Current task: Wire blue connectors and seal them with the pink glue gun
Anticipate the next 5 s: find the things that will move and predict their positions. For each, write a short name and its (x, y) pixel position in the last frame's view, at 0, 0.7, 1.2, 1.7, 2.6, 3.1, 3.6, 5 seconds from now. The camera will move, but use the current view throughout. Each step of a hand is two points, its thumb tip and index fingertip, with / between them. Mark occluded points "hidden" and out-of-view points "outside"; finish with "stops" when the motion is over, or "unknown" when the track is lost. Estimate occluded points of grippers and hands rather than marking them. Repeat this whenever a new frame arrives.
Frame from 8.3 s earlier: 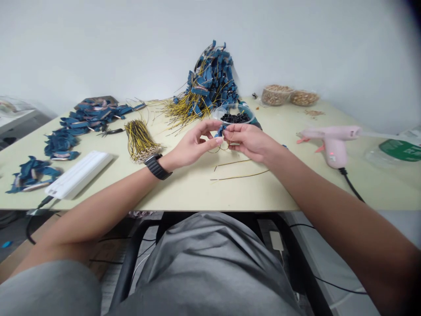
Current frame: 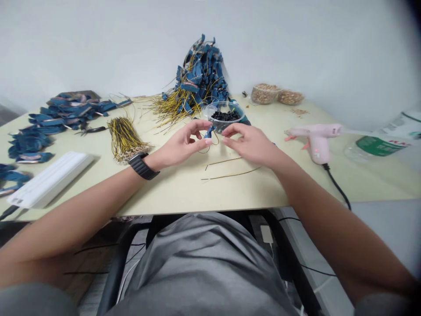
blue connector with looped yellow wires: (209, 132) (201, 125) (200, 126) (199, 128) (208, 136) (212, 134) (213, 135) (214, 138)
pink hot glue gun: (318, 136) (318, 136) (333, 116) (308, 114) (252, 108) (246, 117) (241, 120) (240, 122)
left hand: (214, 141)/(213, 127) (198, 115)/(205, 128) (197, 117)/(202, 128) (195, 116)/(202, 129) (210, 132)/(214, 132) (215, 133)/(217, 129) (217, 134)/(218, 130) (216, 148)/(220, 132)
right hand: (223, 140)/(224, 142) (306, 153)/(316, 154) (304, 133)/(309, 138) unknown

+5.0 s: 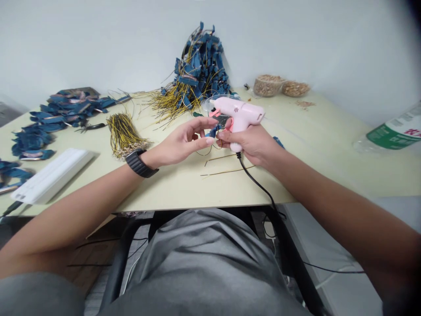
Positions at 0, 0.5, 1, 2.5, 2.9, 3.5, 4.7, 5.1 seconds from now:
blue connector with looped yellow wires: (214, 133) (214, 133) (200, 118) (219, 146) (220, 148) (221, 143) (219, 148) (220, 148)
pink hot glue gun: (240, 114) (242, 112) (266, 90) (310, 115) (310, 120) stops
left hand: (216, 142)/(220, 126) (218, 148)/(221, 126) (197, 112)/(206, 115) (221, 168)/(229, 135) (222, 168)/(230, 137) (221, 164)/(228, 131) (218, 175)/(227, 134) (221, 175)/(224, 135)
right hand: (211, 135)/(227, 128) (211, 130)/(228, 126) (236, 103)/(243, 110) (292, 131)/(298, 135) (317, 141)/(325, 137) (218, 138)/(227, 146) (218, 141)/(231, 147) (217, 139)/(234, 147)

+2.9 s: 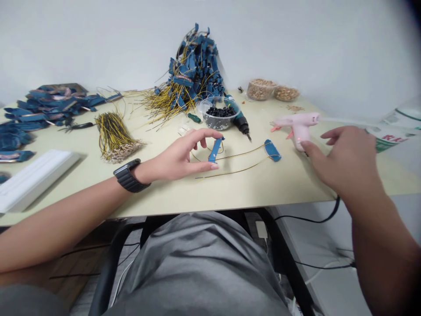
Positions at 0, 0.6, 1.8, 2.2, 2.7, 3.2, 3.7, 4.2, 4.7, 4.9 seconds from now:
blue connector with looped yellow wires: (214, 151) (215, 146) (214, 151) (215, 151) (215, 150) (216, 150) (216, 150) (209, 140) (203, 132) (198, 130)
left hand: (217, 171)/(224, 140) (216, 168)/(223, 134) (213, 178)/(222, 137) (216, 179)/(219, 138) (217, 178)/(220, 135) (219, 178)/(221, 137) (217, 178)/(221, 137) (212, 166)/(213, 129) (201, 148)/(206, 121) (197, 143)/(204, 121)
right hand: (307, 144)/(314, 141) (213, 141)/(221, 149) (213, 144)/(226, 150) (212, 142)/(229, 150) (214, 142)/(227, 148) (215, 142)/(227, 148) (216, 142)/(225, 150) (236, 149)/(242, 150) (306, 150)/(319, 146) (298, 146)/(313, 143)

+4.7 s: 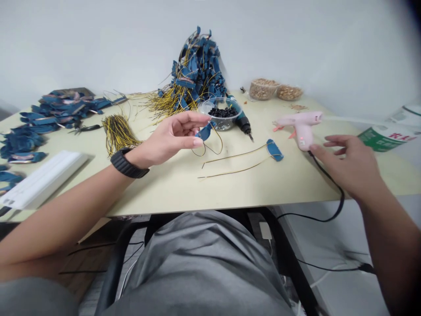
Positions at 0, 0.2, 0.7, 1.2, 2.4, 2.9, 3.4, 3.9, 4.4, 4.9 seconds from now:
blue connector with looped yellow wires: (205, 133) (200, 131) (211, 144) (213, 145) (207, 137) (197, 128) stops
pink hot glue gun: (302, 124) (302, 124) (302, 124) (302, 124) (302, 124) (302, 122) (274, 85) (245, 113) (243, 116) (243, 117)
left hand: (203, 148)/(207, 122) (199, 143)/(206, 122) (208, 163)/(216, 133) (213, 164)/(216, 136) (208, 152)/(211, 126) (190, 128)/(200, 120) (187, 124)/(198, 121) (189, 118)/(196, 122) (192, 115)/(195, 121) (194, 117)/(197, 122)
right hand: (310, 149)/(323, 145) (301, 145)/(317, 143) (215, 145)/(220, 150) (211, 150)/(223, 152) (311, 151)/(316, 158) (290, 140)/(295, 141) (252, 111)/(260, 109) (226, 132)/(226, 126) (228, 134)/(231, 132) (228, 134)/(230, 129)

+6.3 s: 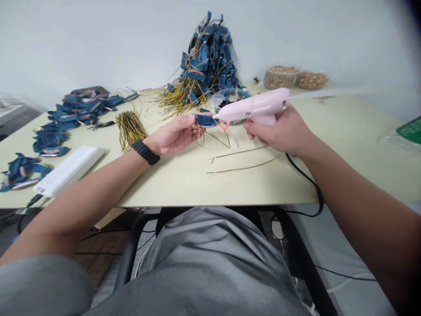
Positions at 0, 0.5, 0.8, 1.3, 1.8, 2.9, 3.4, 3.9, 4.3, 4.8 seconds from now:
left hand: (199, 113)/(208, 116) (199, 114)/(209, 116) (200, 114)/(210, 116) (200, 120)/(210, 116) (199, 123)/(212, 117) (200, 125)/(212, 118) (200, 124)/(213, 118) (200, 124)/(212, 118) (201, 124)/(212, 118) (205, 129)/(214, 120)
right hand: (239, 127)/(249, 127) (244, 127)/(250, 126) (246, 128)/(252, 126) (246, 128)/(255, 130) (246, 129)/(254, 130) (247, 130)/(257, 132) (249, 130)/(256, 127) (249, 129)/(253, 126) (243, 132)/(250, 127) (241, 134)/(254, 130)

